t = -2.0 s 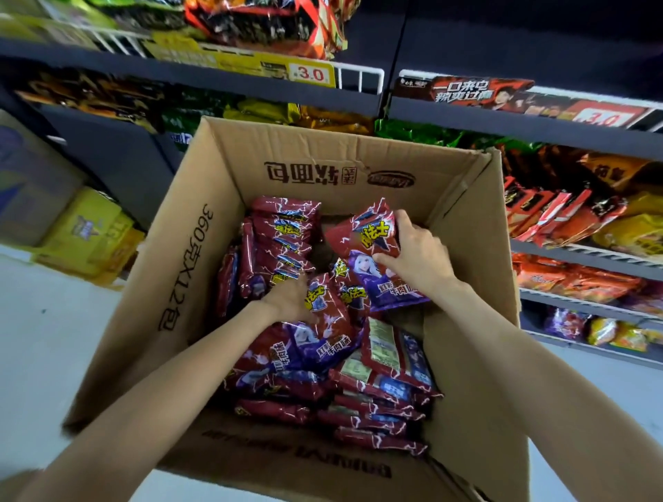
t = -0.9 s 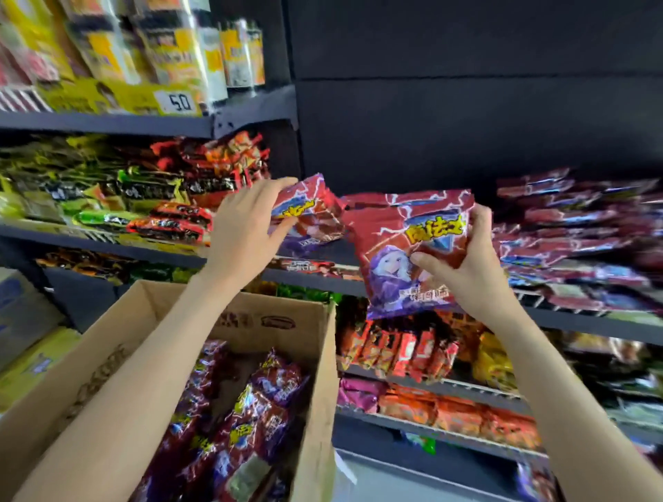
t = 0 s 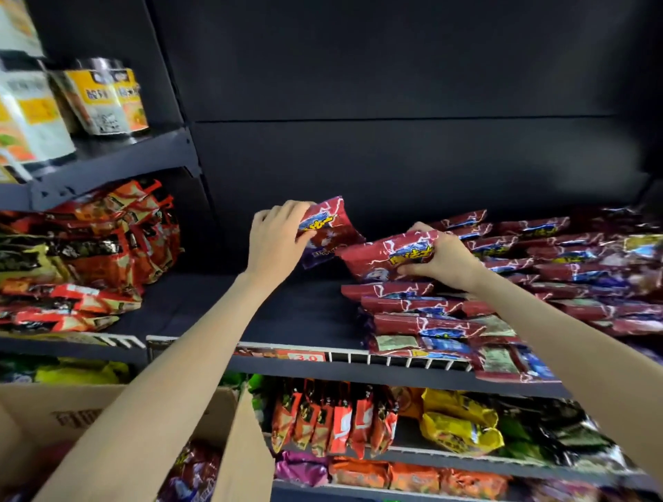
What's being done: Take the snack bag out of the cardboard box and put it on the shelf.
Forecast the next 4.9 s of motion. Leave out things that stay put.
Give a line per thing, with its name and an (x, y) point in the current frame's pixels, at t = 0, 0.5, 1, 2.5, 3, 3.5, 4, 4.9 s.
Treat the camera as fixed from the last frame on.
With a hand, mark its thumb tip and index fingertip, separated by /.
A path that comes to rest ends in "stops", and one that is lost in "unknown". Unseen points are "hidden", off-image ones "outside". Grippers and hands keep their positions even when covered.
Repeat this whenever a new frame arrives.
bunch of maroon and purple snack bags: (392, 256) (390, 269) (400, 285) stops
maroon and purple snack bag: (327, 232) (400, 238) (396, 249) hidden hidden hidden hidden hidden
maroon and purple snack bag: outside outside outside outside outside outside outside (243, 367)
bunch of maroon and purple snack bags: hidden hidden hidden outside outside outside outside (11, 474)
left hand: (314, 231)/(308, 205) (396, 243)/(398, 227) (371, 236)/(368, 228) outside outside outside outside outside/(12, 412)
right hand: (398, 272)/(405, 246) (407, 271)/(407, 255) (416, 266)/(419, 238) outside outside outside outside (253, 347)/(283, 330)

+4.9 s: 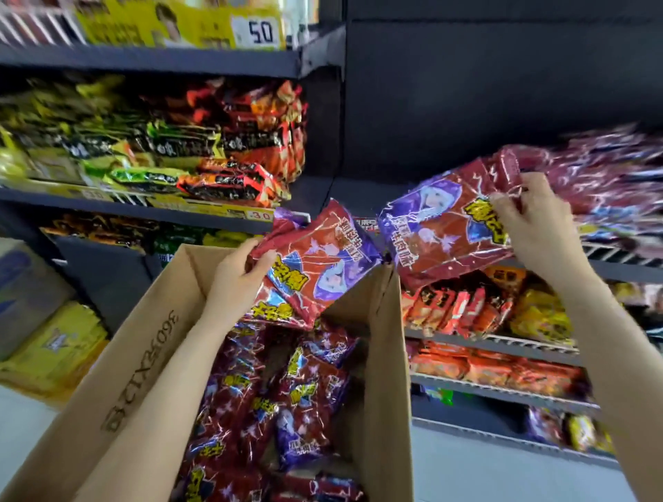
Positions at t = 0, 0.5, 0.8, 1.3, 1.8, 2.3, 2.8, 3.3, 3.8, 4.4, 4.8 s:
maroon and purple snack bag: (454, 220) (485, 180) (474, 204) (483, 205) (492, 205) (492, 205) (492, 205) (492, 205) (492, 205) (492, 205) hidden
bunch of maroon and purple snack bags: (311, 267) (392, 223) (402, 221) (420, 210) (441, 134) (464, 175) (467, 174) (476, 172) (490, 182) (503, 181) hidden
left hand: (275, 247)/(276, 239) (357, 205)/(347, 193) (366, 206)/(358, 197) (391, 184)/(385, 163) (444, 110)/(446, 97) (433, 164)/(439, 120) (427, 193)/(438, 168) (436, 175)/(440, 167) (489, 171)/(496, 165) (374, 260)/(366, 271) (240, 407)/(250, 384)
right hand: (501, 188)/(515, 181) (505, 159)/(496, 140) (514, 207)/(490, 192) (442, 219)/(438, 138) (436, 146)/(459, 101) (477, 187)/(484, 159) (481, 186)/(482, 155) (493, 188)/(486, 177) (515, 182)/(508, 179) (406, 269)/(402, 268) (304, 408)/(303, 376)

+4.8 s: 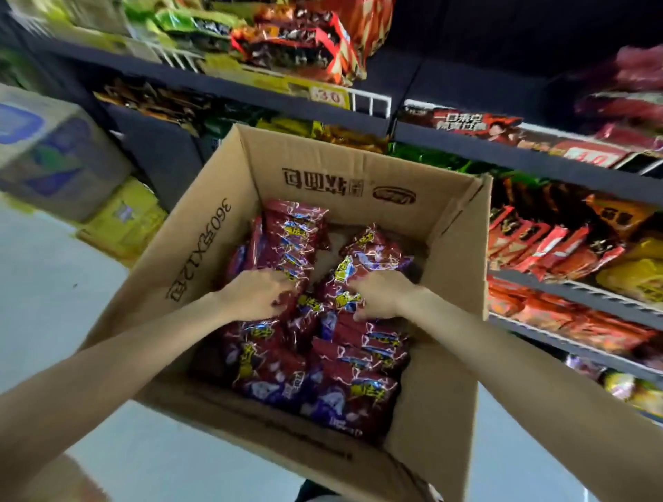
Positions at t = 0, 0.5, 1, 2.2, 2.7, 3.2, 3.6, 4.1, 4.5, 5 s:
maroon and purple snack bag: hidden (267, 334) (272, 332) (272, 240) (275, 280) (273, 243) (399, 106) outside (560, 71) (556, 77)
maroon and purple snack bag: hidden (350, 328) (354, 335) (352, 343) (355, 336) (369, 270) (563, 57) (525, 109) (531, 112) (548, 102)
left hand: (288, 304)/(298, 284) (248, 353)/(275, 311) (264, 349)/(282, 313) (263, 233)/(267, 220) (266, 269)/(268, 256) (260, 223)/(263, 214) (374, 64)/(362, 47) outside (531, 66)/(527, 59) (525, 51)/(535, 51)
right hand: (351, 317)/(353, 287) (362, 344)/(348, 302) (349, 343)/(346, 306) (348, 304)/(355, 290) (355, 359)/(335, 318) (386, 243)/(378, 235) (650, 5)/outside (559, 110)/(545, 89) (588, 147)/(600, 95) (561, 125)/(555, 110)

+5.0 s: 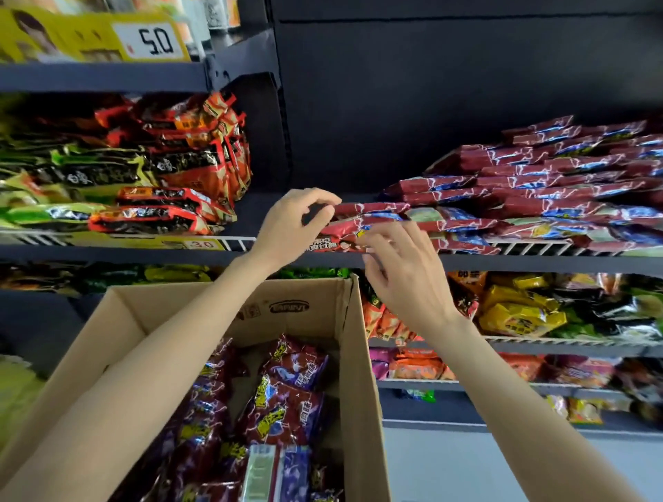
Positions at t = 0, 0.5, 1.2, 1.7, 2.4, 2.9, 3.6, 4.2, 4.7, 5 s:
maroon and purple snack bag: outside outside (179, 499) (181, 452) (199, 459) (168, 409) (325, 158) (386, 121) (412, 163) (426, 157)
maroon and purple snack bag: (277, 473) (277, 473) (254, 462) (283, 437) (297, 454) (283, 436) (491, 84) (421, 167) (425, 170) (432, 168)
left hand: (326, 206)/(336, 202) (192, 428)/(197, 415) (181, 473)/(188, 434) (167, 427)/(167, 406) (191, 486)/(176, 415) (149, 420)/(133, 382) (310, 185)/(288, 145) (377, 124)/(366, 104) (421, 154)/(419, 156) (419, 145)/(418, 142)
right hand: (366, 253)/(359, 243) (249, 412)/(246, 404) (251, 449)/(243, 421) (282, 432)/(289, 439) (286, 457)/(242, 451) (274, 419)/(252, 404) (510, 88)/(528, 86) (440, 172)/(424, 158) (440, 160)/(427, 153) (443, 148)/(435, 139)

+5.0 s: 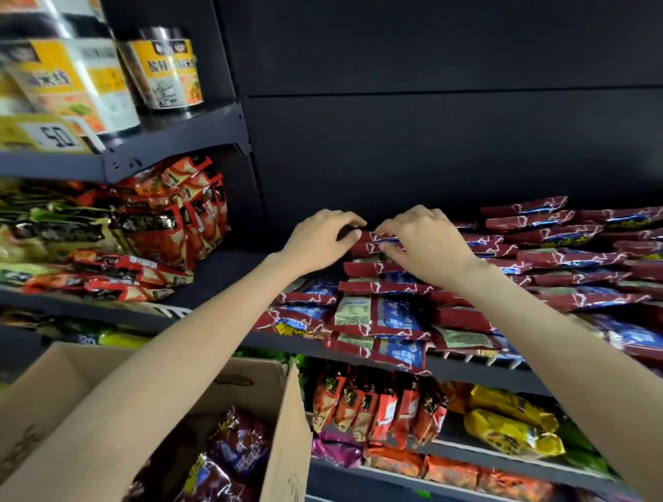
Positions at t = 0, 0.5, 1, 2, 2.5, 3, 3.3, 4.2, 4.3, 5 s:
maroon and purple snack bag: hidden hidden outside outside (118, 485) (166, 339) (265, 224) (383, 194) (395, 202) (379, 205)
maroon and purple snack bag: hidden outside outside outside (201, 444) (418, 282) (453, 155) (375, 227) (377, 231) (384, 222)
left hand: (357, 230)/(363, 223) (117, 460)/(124, 457) outside/(119, 476) outside/(102, 489) (85, 501)/(76, 437) (134, 371)/(99, 333) (238, 245)/(219, 207) (375, 193)/(380, 171) (390, 202)/(393, 185) (307, 272)/(308, 276)
right hand: (379, 237)/(376, 224) (170, 463)/(177, 454) (171, 501)/(182, 474) (160, 475)/(180, 436) (226, 433)/(239, 388) (455, 284)/(467, 254) (484, 167)/(502, 141) (392, 233)/(379, 213) (392, 233)/(385, 213) (342, 259)/(346, 261)

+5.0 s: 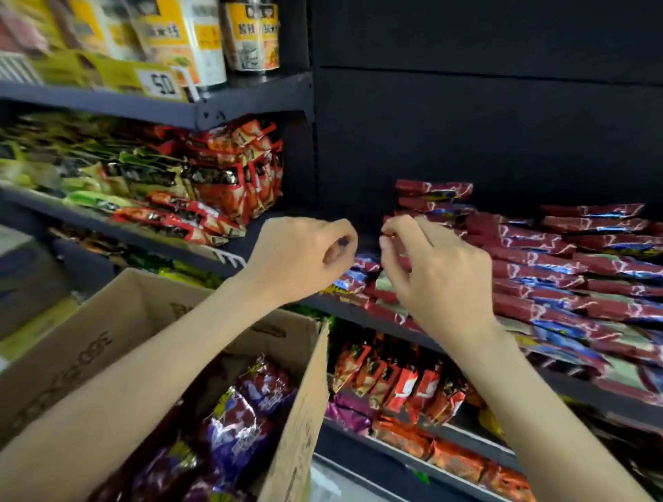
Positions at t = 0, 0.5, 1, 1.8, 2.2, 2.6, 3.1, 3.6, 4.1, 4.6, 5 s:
maroon and purple snack bag: hidden hidden (132, 419) (156, 426) (167, 387) (196, 284) (266, 205) (356, 225) (351, 234) (345, 226) (345, 226)
maroon and purple snack bag: hidden hidden (162, 415) (190, 403) (218, 354) (291, 218) (334, 233) (334, 246) (343, 251) stops
left hand: (359, 234)/(358, 239) (118, 420)/(133, 410) (97, 423)/(129, 392) (115, 399)/(127, 388) (103, 353)/(102, 362) (99, 277)/(115, 270) (212, 186)/(205, 182) (347, 215)/(347, 211) (328, 229)/(340, 223) (154, 370)/(160, 363) (135, 403)/(143, 367)
right hand: (397, 224)/(398, 229) (173, 419)/(168, 417) (154, 411)/(165, 385) (178, 391)/(188, 376) (207, 358)/(208, 340) (300, 245)/(300, 233) (339, 240)/(336, 224) (346, 249)/(342, 237) (342, 247)/(344, 234) (198, 370)/(201, 367) (218, 403)/(221, 377)

